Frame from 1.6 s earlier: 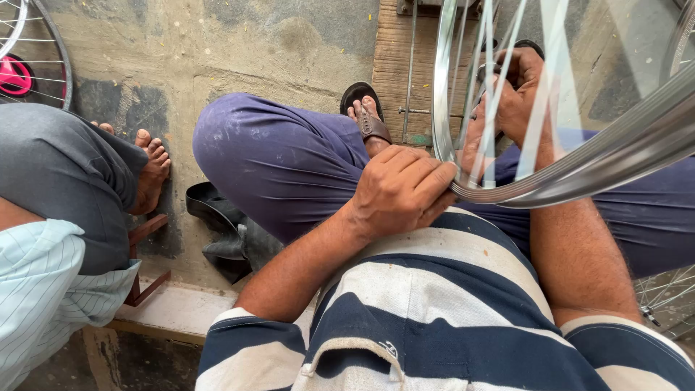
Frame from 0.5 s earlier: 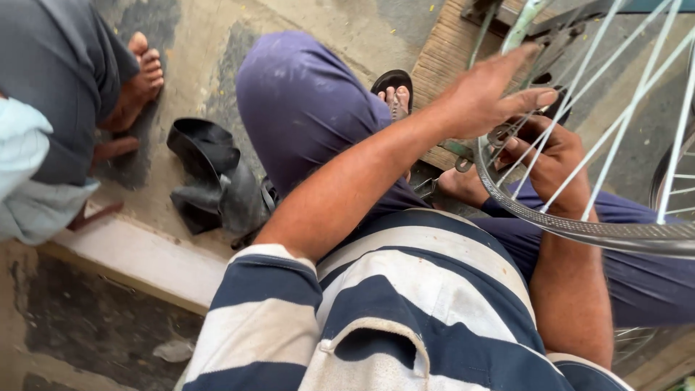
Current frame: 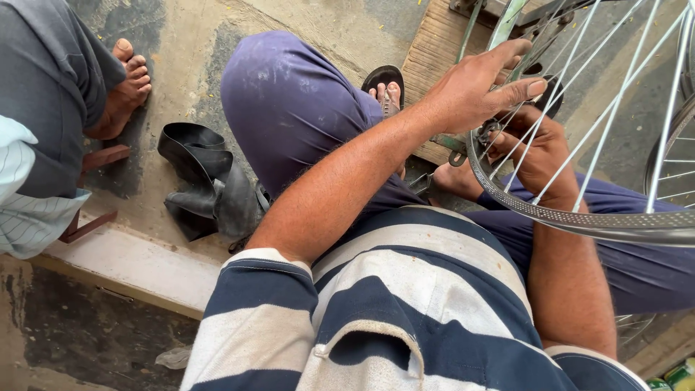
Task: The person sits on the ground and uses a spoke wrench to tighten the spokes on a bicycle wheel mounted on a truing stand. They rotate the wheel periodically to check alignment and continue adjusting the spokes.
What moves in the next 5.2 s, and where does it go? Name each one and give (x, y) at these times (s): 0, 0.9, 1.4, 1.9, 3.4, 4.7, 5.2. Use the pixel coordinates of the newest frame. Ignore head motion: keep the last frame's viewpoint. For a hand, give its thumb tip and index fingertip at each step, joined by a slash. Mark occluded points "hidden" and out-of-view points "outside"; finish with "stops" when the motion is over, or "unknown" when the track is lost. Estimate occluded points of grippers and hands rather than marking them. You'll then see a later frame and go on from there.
silver spoked bicycle wheel with yellow sticker: (592, 109) (608, 107) (597, 124) (595, 131) (665, 131) (610, 143) (629, 128)
small round metal spoke wrench: (491, 130) (501, 130) (484, 130) hidden (523, 98) (523, 104) (504, 112)
left hand: (537, 89)/(524, 42) (534, 110)/(521, 48) (523, 109)/(514, 49) (522, 113)/(509, 56) (576, 251)/(569, 209) (481, 202)/(488, 181) (522, 92)/(526, 72)
right hand: (497, 136)/(494, 118) (463, 149)/(495, 120) (471, 147)/(480, 112) (508, 109)/(507, 94) (519, 98)/(530, 93) (527, 99)/(535, 98) (510, 109)/(518, 94)

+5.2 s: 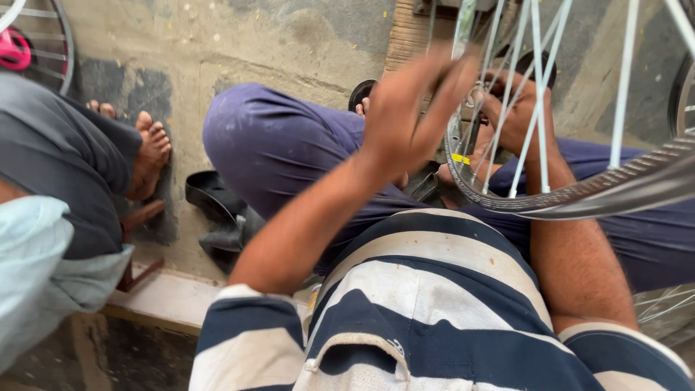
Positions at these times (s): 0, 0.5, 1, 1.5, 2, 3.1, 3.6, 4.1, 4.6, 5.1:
silver spoked bicycle wheel with yellow sticker: (570, 98) (571, 74) (573, 65) (573, 69) (570, 69) (571, 94) (568, 96) (566, 100) (565, 103) (597, 91)
small round metal spoke wrench: (476, 98) (466, 108) (461, 104) (488, 92) (466, 102) (462, 109) (457, 97) (461, 97) (458, 104) (503, 66)
left hand: (455, 88)/(461, 66) (503, 55)/(481, 9) (500, 57)/(483, 12) (505, 65)/(484, 18) (497, 54)/(492, 29) (471, 67)/(470, 54) (470, 66)/(470, 53) (471, 66)/(471, 54) (470, 67)/(472, 52) (534, 238)/(520, 190)
right hand: (480, 95)/(486, 77) (461, 96)/(465, 89) (445, 104)/(458, 89) (497, 91)/(496, 73) (464, 116)/(467, 93) (453, 110)/(452, 72) (453, 111)/(458, 92) (456, 102)/(458, 85) (447, 117)/(461, 90) (494, 77)/(507, 53)

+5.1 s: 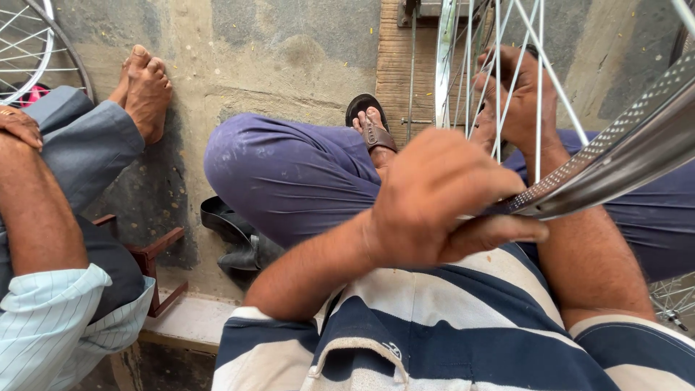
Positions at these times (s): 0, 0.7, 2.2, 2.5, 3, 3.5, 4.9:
silver spoked bicycle wheel with yellow sticker: (554, 92) (552, 96) outside outside outside outside (557, 18)
left hand: (512, 241)/(495, 194) (442, 182)/(442, 163) (16, 174)/(80, 155) (13, 173)/(83, 143) (0, 154)/(70, 130) outside/(75, 129) (416, 85)/(411, 72)
right hand: (478, 79)/(489, 54) (486, 68)/(500, 52) (482, 77)/(488, 60) (484, 67)/(494, 57) (488, 56)/(498, 48) (490, 60)/(505, 47) (488, 52)/(498, 29)

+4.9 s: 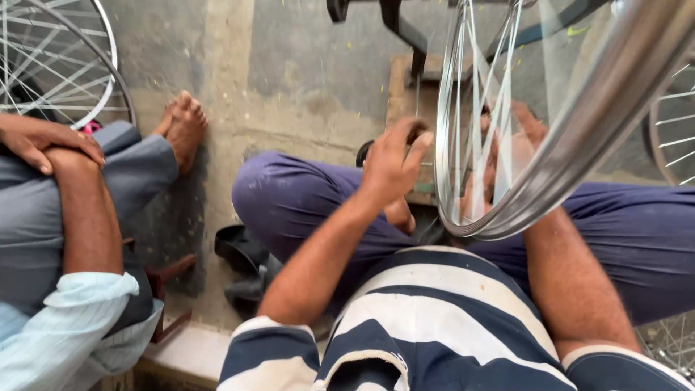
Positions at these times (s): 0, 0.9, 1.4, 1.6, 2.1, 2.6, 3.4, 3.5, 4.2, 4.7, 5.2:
silver spoked bicycle wheel with yellow sticker: (538, 98) (534, 132) (531, 141) (530, 137) (522, 136) (527, 139) (528, 138) (528, 139) (526, 142) stops
small round metal spoke wrench: hidden hidden hidden hidden (475, 117) (441, 151) stops
left hand: (422, 145)/(417, 134) (410, 162)/(412, 162) (407, 161)/(417, 151) (416, 162)/(418, 147) (431, 208)/(431, 192) stops
right hand: (483, 121)/(491, 103) (473, 121)/(482, 106) (471, 123)/(478, 108) (470, 121)/(479, 105) (467, 123)/(478, 108) (443, 162)/(446, 141) (436, 164)/(448, 153) (438, 165)/(441, 153) (436, 162)/(443, 142) (435, 164)/(446, 147) (430, 167)/(449, 154)

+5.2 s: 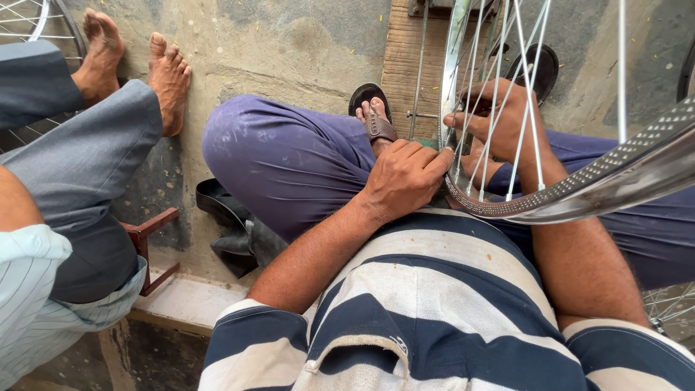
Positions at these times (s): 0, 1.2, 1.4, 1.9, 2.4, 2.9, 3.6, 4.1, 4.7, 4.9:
small round metal spoke wrench: (458, 109) (456, 105) (461, 108) (450, 108) (459, 106) (452, 108) (462, 99) (453, 98) (449, 111) (445, 124)
left hand: (441, 168)/(447, 151) (442, 170)/(448, 151) (442, 170)/(448, 152) (444, 170)/(448, 152) (443, 169)/(448, 152) (443, 168)/(447, 151) (443, 179)/(449, 157) (449, 185)/(454, 163) (453, 190)/(458, 166) (455, 198)/(459, 175)
right hand: (442, 123)/(465, 106) (451, 116)/(461, 97) (438, 124)/(475, 112) (451, 119)/(451, 102) (444, 117)/(471, 112) (449, 118)/(454, 100) (471, 97)/(470, 80) (447, 110)/(454, 98) (427, 122)/(452, 97) (449, 133)/(434, 108)

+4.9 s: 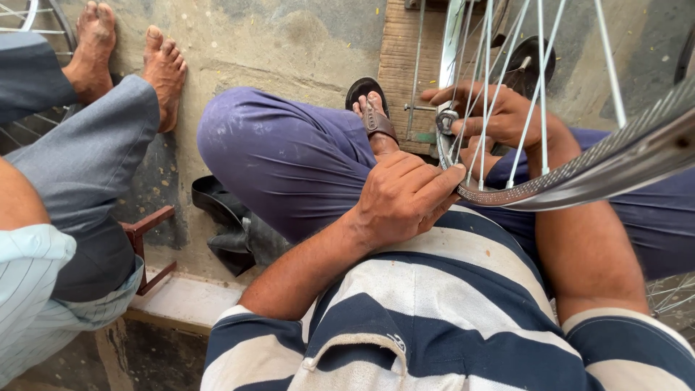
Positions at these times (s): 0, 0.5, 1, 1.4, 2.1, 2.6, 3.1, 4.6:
small round metal spoke wrench: (446, 119) (446, 105) (449, 121) (449, 112) (461, 94) (458, 101) (451, 99) (469, 87)
right hand: (450, 129)/(435, 103) (428, 115)/(455, 94) (459, 131)/(437, 108) (442, 131)/(446, 104) (456, 106)/(466, 76) (437, 118)/(477, 97) (452, 109)/(454, 92) (470, 88)/(475, 72)

